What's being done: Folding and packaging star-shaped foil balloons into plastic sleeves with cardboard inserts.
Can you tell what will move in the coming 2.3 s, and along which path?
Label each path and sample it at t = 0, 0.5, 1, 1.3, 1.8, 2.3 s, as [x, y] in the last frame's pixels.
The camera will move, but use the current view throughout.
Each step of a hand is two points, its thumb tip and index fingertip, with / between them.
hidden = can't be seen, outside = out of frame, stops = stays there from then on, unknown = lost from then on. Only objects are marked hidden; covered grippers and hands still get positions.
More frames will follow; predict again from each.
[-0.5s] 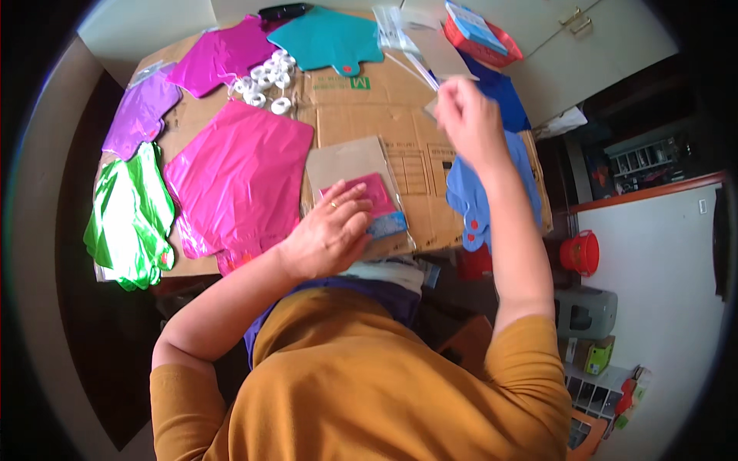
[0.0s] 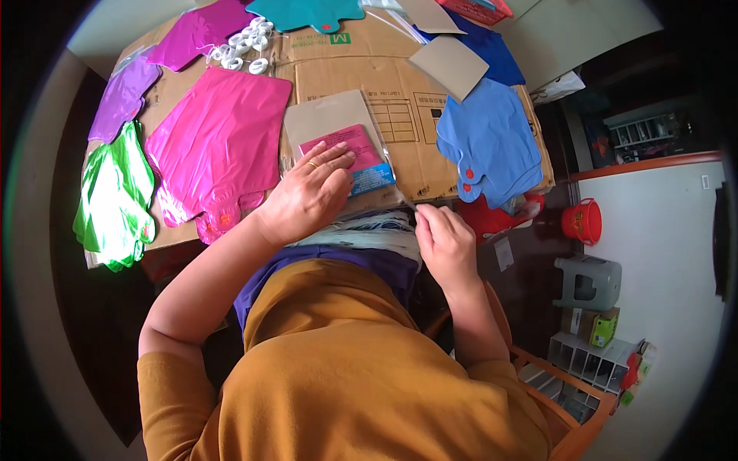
thin white plastic straw: [393, 184] [372, 144] stops
left hand: [345, 186]/[347, 176] [347, 203]/[360, 182] [348, 215]/[373, 183] [339, 208]/[370, 183] stops
right hand: [422, 218]/[423, 209] [392, 193]/[402, 177] [407, 196]/[408, 189] [406, 204]/[409, 193] [400, 235]/[405, 235] [405, 205]/[408, 198]

